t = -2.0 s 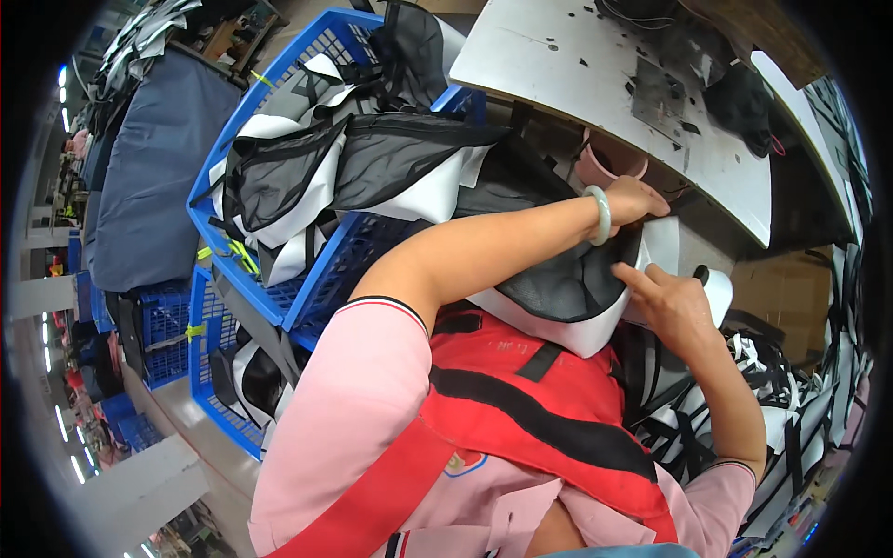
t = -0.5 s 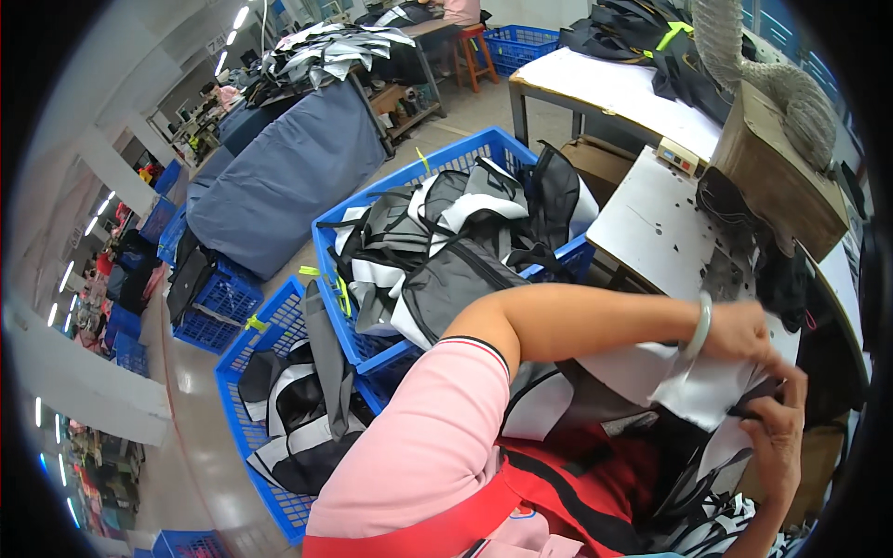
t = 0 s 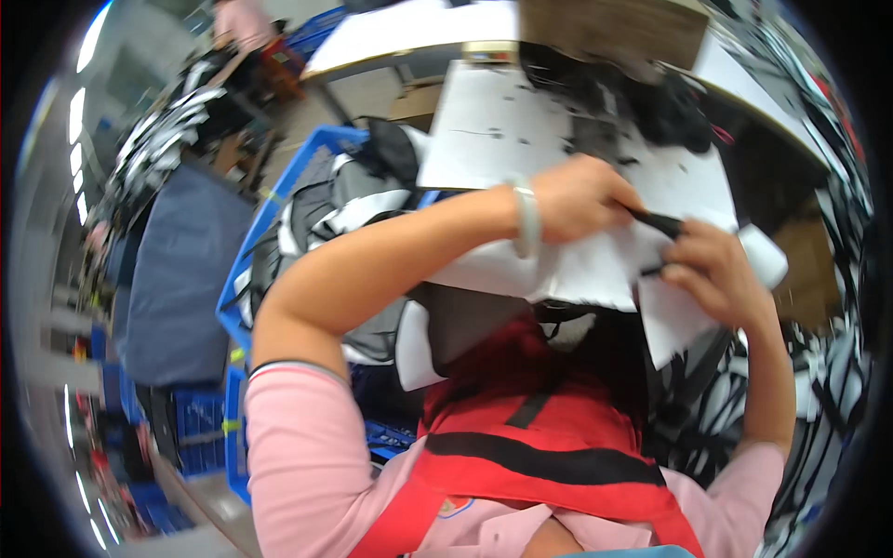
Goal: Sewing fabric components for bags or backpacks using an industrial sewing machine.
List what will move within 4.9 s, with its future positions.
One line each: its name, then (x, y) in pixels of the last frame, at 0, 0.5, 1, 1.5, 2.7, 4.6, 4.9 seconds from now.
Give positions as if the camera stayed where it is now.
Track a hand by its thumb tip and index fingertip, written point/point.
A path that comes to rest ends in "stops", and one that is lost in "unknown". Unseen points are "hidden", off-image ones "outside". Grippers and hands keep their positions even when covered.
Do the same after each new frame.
grey and white bag panel with black trim: (691, 321) (684, 286) (682, 258) (683, 261) (796, 452) (749, 440) (749, 440)
grey and white bag panel with black trim: (481, 300) (506, 252) (511, 230) (519, 228) (539, 331) (464, 357) (524, 330)
left hand: (622, 221)/(629, 213) (613, 160)/(609, 165) (604, 139)/(599, 141) (601, 126)/(598, 127) (629, 291)/(623, 295) (482, 296)/(497, 286) (434, 304)/(446, 289)
right hand: (671, 279)/(679, 266) (655, 199)/(660, 198) (644, 169)/(644, 170) (642, 158)/(644, 160) unknown

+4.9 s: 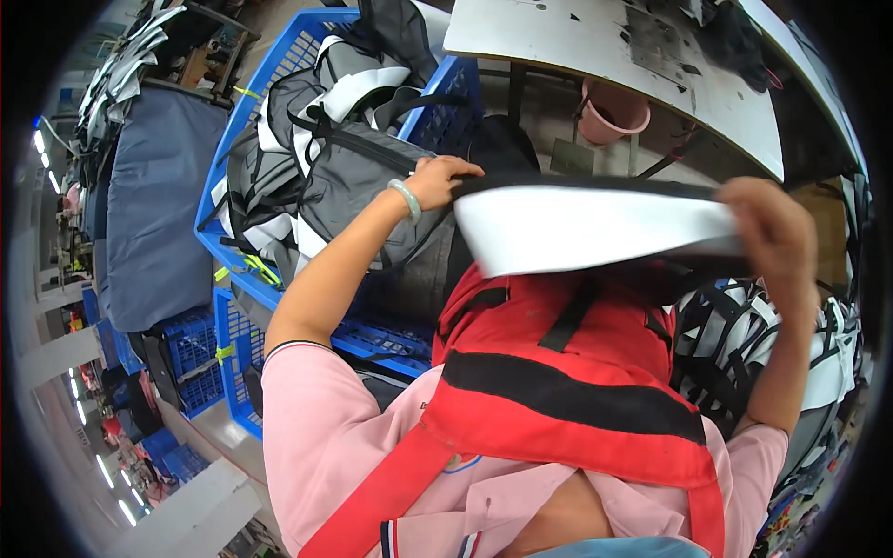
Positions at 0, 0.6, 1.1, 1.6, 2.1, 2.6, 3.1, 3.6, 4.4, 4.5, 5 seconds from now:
grey and white bag panel with black trim: (586, 230) (678, 231) (708, 285) (718, 240) (710, 216) (710, 205) (710, 328) (710, 328) (710, 328) (710, 328) hidden
grey and white bag panel with black trim: (363, 198) (535, 218) (574, 230) (598, 114) (596, 88) (596, 87) (615, 195) (618, 201) (643, 247) (636, 263) (819, 370)
grey and white bag panel with black trim: hidden (404, 92) (404, 92) (404, 92) (404, 92) (404, 92) (404, 92) (404, 92) (404, 92) (418, 106) (633, 269)
left hand: (463, 188)/(478, 171) (713, 354)/(673, 333) (678, 174)/(692, 168) (696, 75)/(682, 72) (684, 45)/(673, 46) (678, 27)/(669, 27) (702, 117)/(704, 125) (515, 119)/(529, 115) (522, 159)/(523, 154) (540, 154)/(535, 148) (754, 266)/(695, 251)
right hand: (741, 209)/(732, 197) (752, 342)/(776, 263) (742, 213)/(743, 201) (741, 94)/(730, 86) (729, 65)/(719, 61) (740, 52)/(730, 51) (705, 247)/(676, 190) (753, 260)/(735, 229) (736, 249)/(734, 231) (733, 249)/(740, 224) (784, 323)/(791, 294)

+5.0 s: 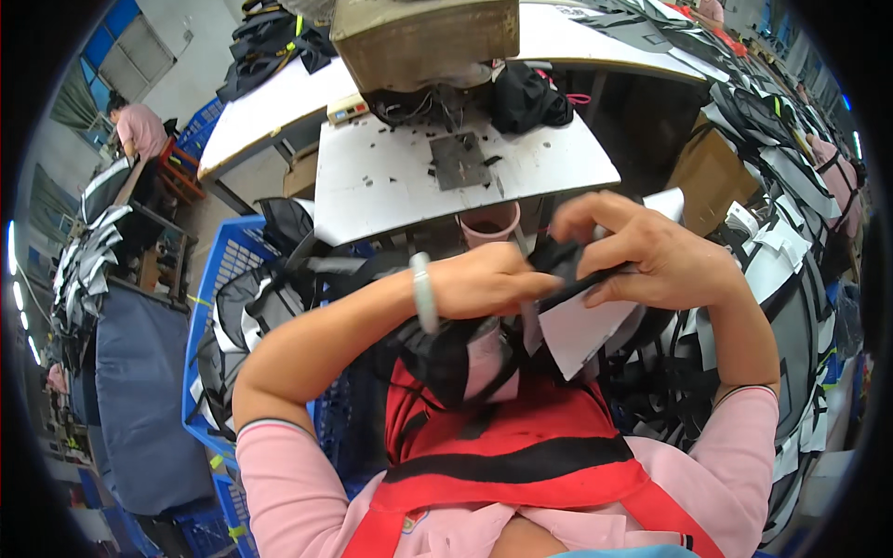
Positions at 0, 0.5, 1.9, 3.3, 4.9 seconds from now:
grey and white bag panel with black trim: (607, 314) (588, 277) (573, 243) (631, 244) (747, 332)
grey and white bag panel with black trim: (449, 356) (446, 306) (395, 262) (382, 345) (393, 348)
left hand: (553, 286)/(498, 313) (474, 220)/(495, 188) (451, 146)/(453, 146) (472, 358)/(474, 354) (482, 340)/(479, 333)
right hand: (593, 305)/(586, 279) (549, 241)/(555, 220) (503, 160)/(509, 159) (701, 187)/(705, 172) (787, 416)/(794, 412)

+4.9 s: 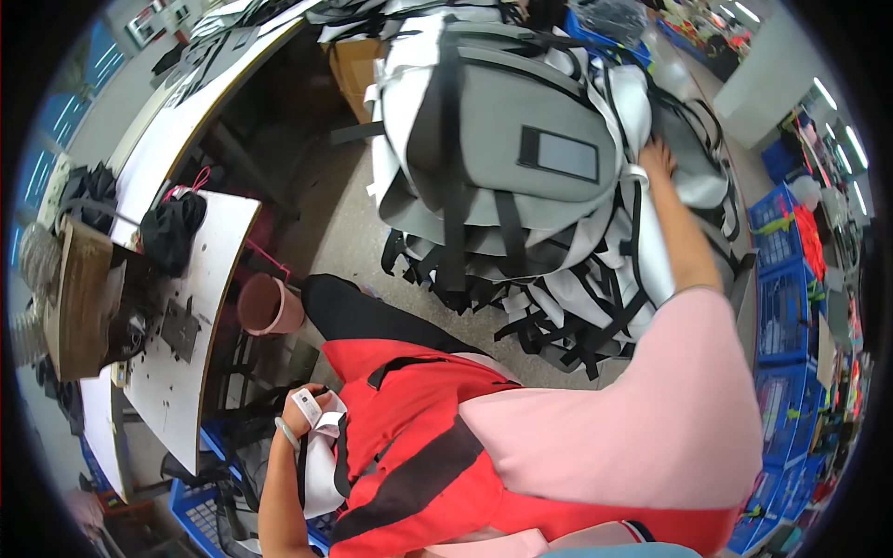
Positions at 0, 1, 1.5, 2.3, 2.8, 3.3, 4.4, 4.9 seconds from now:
grey and white bag panel with black trim: (300, 460) (316, 429) (302, 441) (320, 372) (238, 416) (232, 375) (222, 312) (214, 303)
left hand: (328, 396)/(325, 392) (275, 448)/(264, 451) (314, 464)/(325, 461) (394, 374)/(393, 363) (202, 430)/(206, 418) (194, 387)/(199, 380) (176, 334)/(187, 330) (160, 319)/(170, 324)
right hand: (645, 138)/(648, 127) (294, 211)/(279, 218) (321, 463)/(304, 470) (300, 428)/(278, 411) (210, 402)/(203, 402) (205, 360)/(202, 356) (194, 314)/(202, 306) (176, 300)/(185, 286)

